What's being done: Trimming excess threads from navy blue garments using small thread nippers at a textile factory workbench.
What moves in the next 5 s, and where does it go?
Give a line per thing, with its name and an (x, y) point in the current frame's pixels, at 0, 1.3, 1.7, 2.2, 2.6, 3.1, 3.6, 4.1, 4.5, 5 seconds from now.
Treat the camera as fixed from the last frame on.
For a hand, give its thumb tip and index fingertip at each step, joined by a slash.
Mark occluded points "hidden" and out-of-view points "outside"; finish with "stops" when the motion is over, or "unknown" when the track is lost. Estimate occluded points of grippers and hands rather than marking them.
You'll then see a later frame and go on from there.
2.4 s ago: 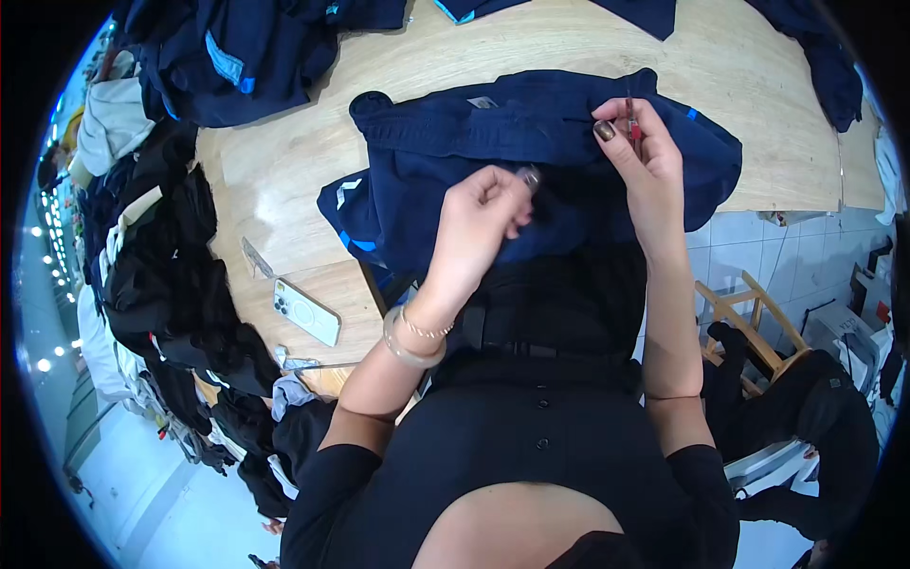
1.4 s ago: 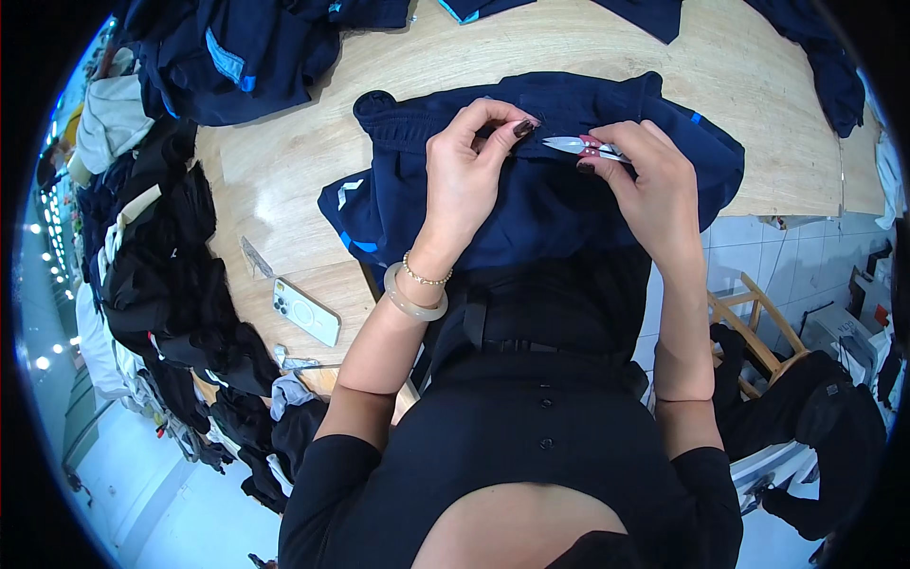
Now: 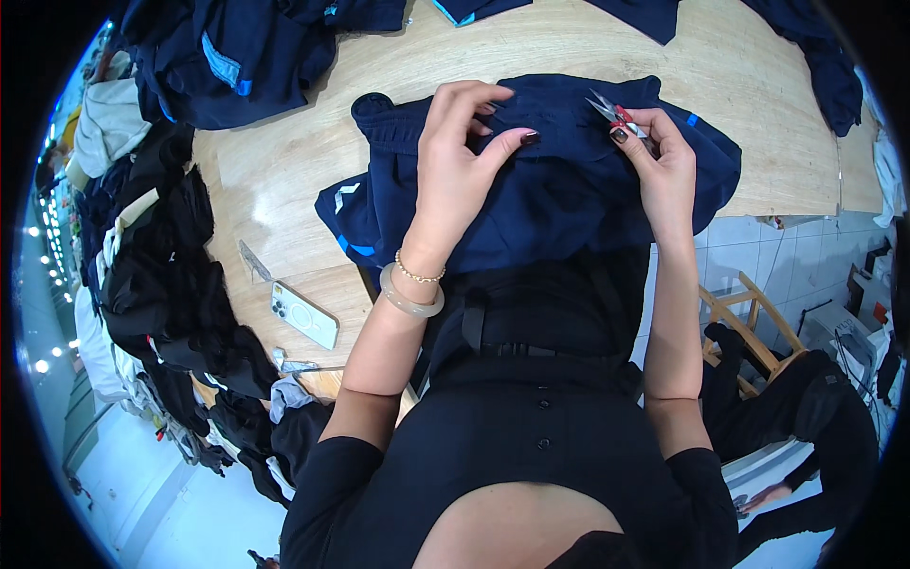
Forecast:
red-handled thread nippers: (621, 118) (572, 120) (567, 119) (563, 118) (642, 106) (641, 103) (629, 105) (625, 106) stops
left hand: (521, 129)/(507, 98) (505, 103)/(511, 101) (501, 103)/(507, 100) (497, 100)/(506, 101) (544, 136)/(537, 115) (488, 115)/(483, 104) (477, 120)/(471, 118) (528, 149)/(522, 136) (441, 114)/(438, 115) (507, 143)/(498, 130)
right hand: (614, 126)/(617, 119) (572, 128)/(581, 107) (567, 132)/(576, 111) (564, 125)/(573, 110) (636, 119)/(638, 103) (618, 110)/(624, 97) (610, 120)/(618, 102) stops

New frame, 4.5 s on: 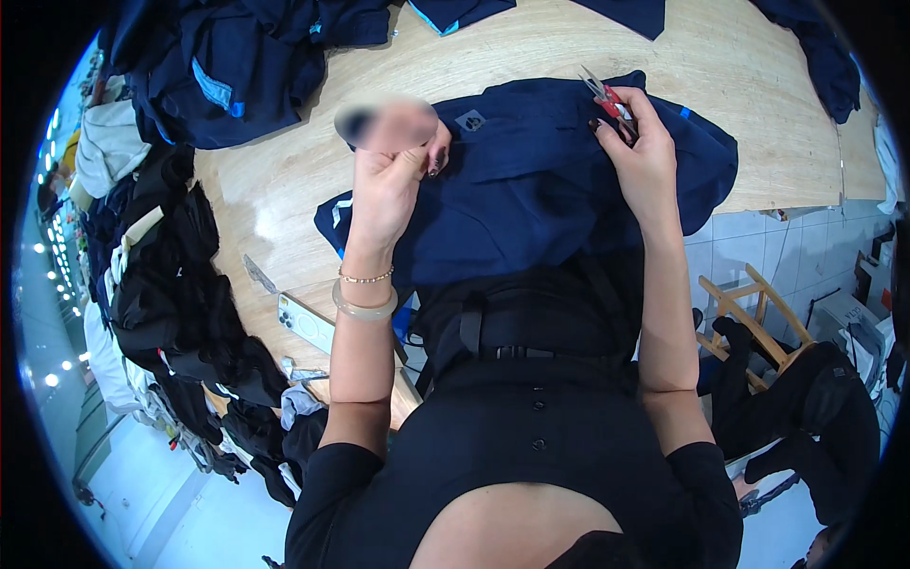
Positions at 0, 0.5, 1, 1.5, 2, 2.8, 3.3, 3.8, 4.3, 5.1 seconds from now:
red-handled thread nippers: (609, 104) (612, 101) (616, 90) (573, 131) (548, 134) (561, 131) (573, 124) (557, 119) (603, 94) (543, 119)
left hand: (427, 129)/(424, 129) (496, 152)/(486, 140) (488, 136)/(487, 129) (483, 114)/(487, 112) (486, 110)/(490, 111) (481, 112)/(486, 116) (463, 100)/(469, 105) (450, 102)/(459, 109) (482, 140)/(489, 122) (466, 124)/(473, 120)
right hand: (600, 122)/(604, 101) (603, 121)/(606, 103) (608, 102)/(618, 92) (578, 143)/(587, 124) (554, 145)/(566, 131) (564, 138)/(576, 127) (572, 135)/(587, 122) (559, 132)/(569, 116) (595, 106)/(606, 96) (552, 126)/(561, 111)

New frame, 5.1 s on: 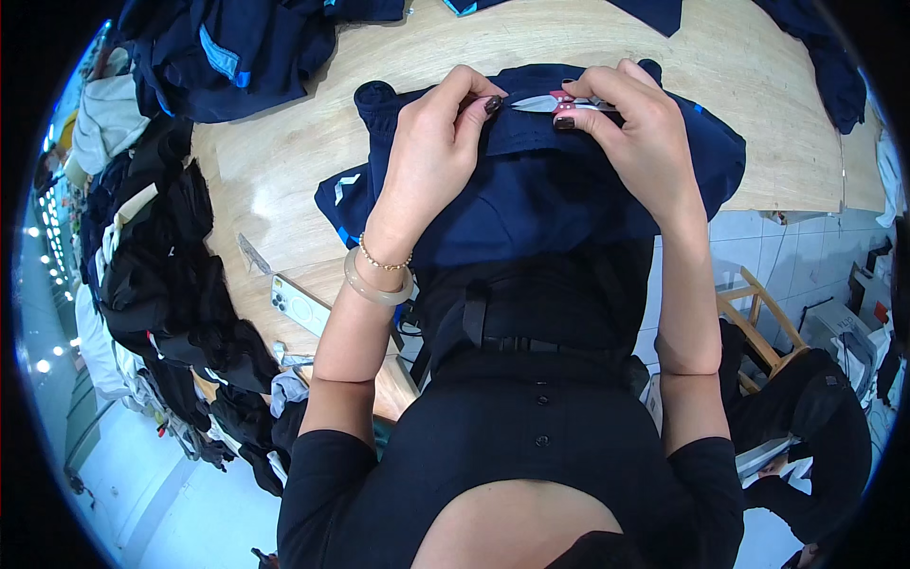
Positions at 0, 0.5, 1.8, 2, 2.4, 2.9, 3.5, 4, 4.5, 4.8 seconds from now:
navy blue shorts: (533, 168) (533, 167) (534, 166) (533, 167) (531, 163) (531, 163) (523, 146) (533, 155) (550, 167) (565, 167)
red-handled thread nippers: (560, 102) (551, 103) (581, 112) (572, 112) (626, 82) (671, 59) (696, 92) (711, 115) (731, 120) (668, 123)
left hand: (480, 103)/(487, 100) (483, 100)/(490, 97) (495, 100)/(497, 101) (496, 99)/(499, 99) (400, 86)/(402, 79) (349, 93)/(358, 125) (284, 137)/(299, 114) (395, 97)/(379, 77) (589, 146)/(585, 135) (591, 118)/(586, 112)
right hand: (569, 110)/(578, 96) (559, 112)/(574, 99) (580, 126)/(593, 109) (574, 124)/(586, 104) (640, 93)/(638, 74) (640, 63)/(669, 83) (732, 112)/(727, 97) (696, 114)/(689, 93) (713, 123)/(705, 113) (645, 125)/(648, 88)

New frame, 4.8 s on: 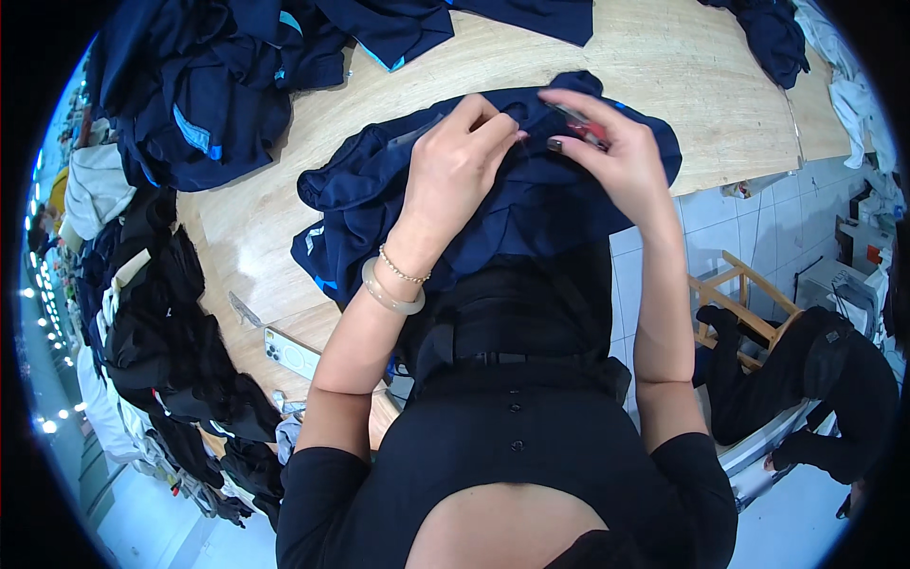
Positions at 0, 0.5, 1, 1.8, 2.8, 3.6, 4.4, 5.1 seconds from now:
navy blue shorts: (498, 192) (486, 193) (479, 192) (481, 193) (491, 185) (506, 187) (525, 188) (514, 188)
red-handled thread nippers: (586, 128) (594, 129) (541, 155) (532, 162) (592, 162) (618, 125) (636, 111) (629, 108)
left hand: (511, 142)/(505, 138) (498, 130)/(491, 132) (484, 114)/(487, 117) (494, 125)/(492, 127) (485, 77)/(495, 89) (563, 123)/(566, 107) (547, 113)/(540, 109) (563, 117)/(568, 119)
right hand: (564, 136)/(560, 100) (581, 157)/(591, 137) (533, 167)/(556, 160) (528, 171)/(550, 165) (592, 172)/(594, 161) (592, 129)/(590, 124) (611, 111)/(609, 120) (606, 110)/(616, 125)

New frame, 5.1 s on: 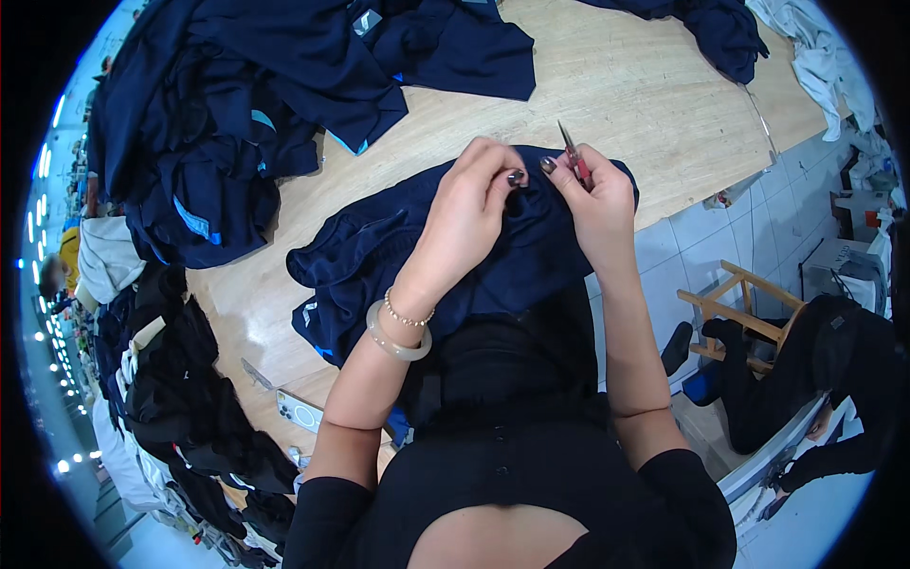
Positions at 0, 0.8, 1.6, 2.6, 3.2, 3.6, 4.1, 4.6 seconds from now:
navy blue shorts: (476, 253) (475, 252) (463, 256) (466, 256) (466, 257) (467, 255) (442, 258) (460, 254)
red-handled thread nippers: (574, 156) (569, 171) (529, 241) (523, 236) (511, 233) (518, 230) (628, 159) (554, 187)
left hand: (510, 181)/(515, 182) (488, 197)/(499, 199) (465, 223)/(472, 222) (458, 220)/(466, 220) (457, 223)/(464, 224) (458, 223)/(466, 223) (569, 325)/(554, 318) (462, 199)/(458, 155)
right hand: (552, 164)/(565, 176) (561, 191)/(556, 184) (535, 242)/(529, 261) (527, 240)/(527, 256) (517, 245)/(524, 258) (521, 239)/(527, 251) (603, 174)/(603, 166) (536, 195)/(541, 168)

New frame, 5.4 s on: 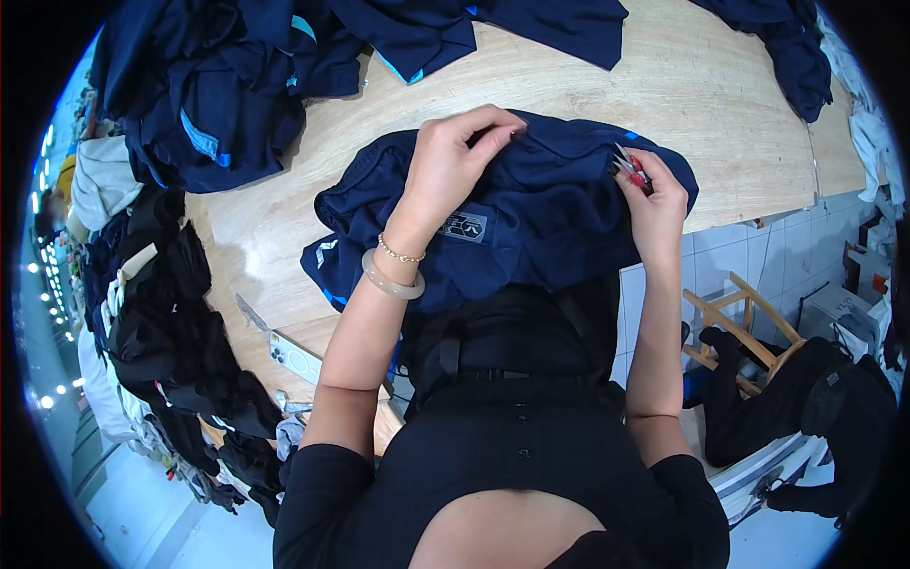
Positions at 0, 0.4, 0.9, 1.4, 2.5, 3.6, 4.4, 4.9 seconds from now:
red-handled thread nippers: (634, 169) (634, 169) (551, 109) (605, 79) (549, 143) (589, 122) (603, 101) (532, 111)
left hand: (514, 137)/(515, 122) (486, 102)/(491, 107) (504, 109)/(504, 104) (521, 129)/(513, 95) (504, 137)/(506, 134) (509, 126)/(515, 105) (473, 75)/(480, 74) (368, 113)/(357, 80)
right hand: (619, 174)/(623, 153) (616, 172)/(623, 154) (551, 114)/(559, 100) (599, 93)/(586, 97) (556, 147)/(541, 167) (594, 118)/(561, 128) (611, 108)/(577, 109) (548, 110)/(545, 93)

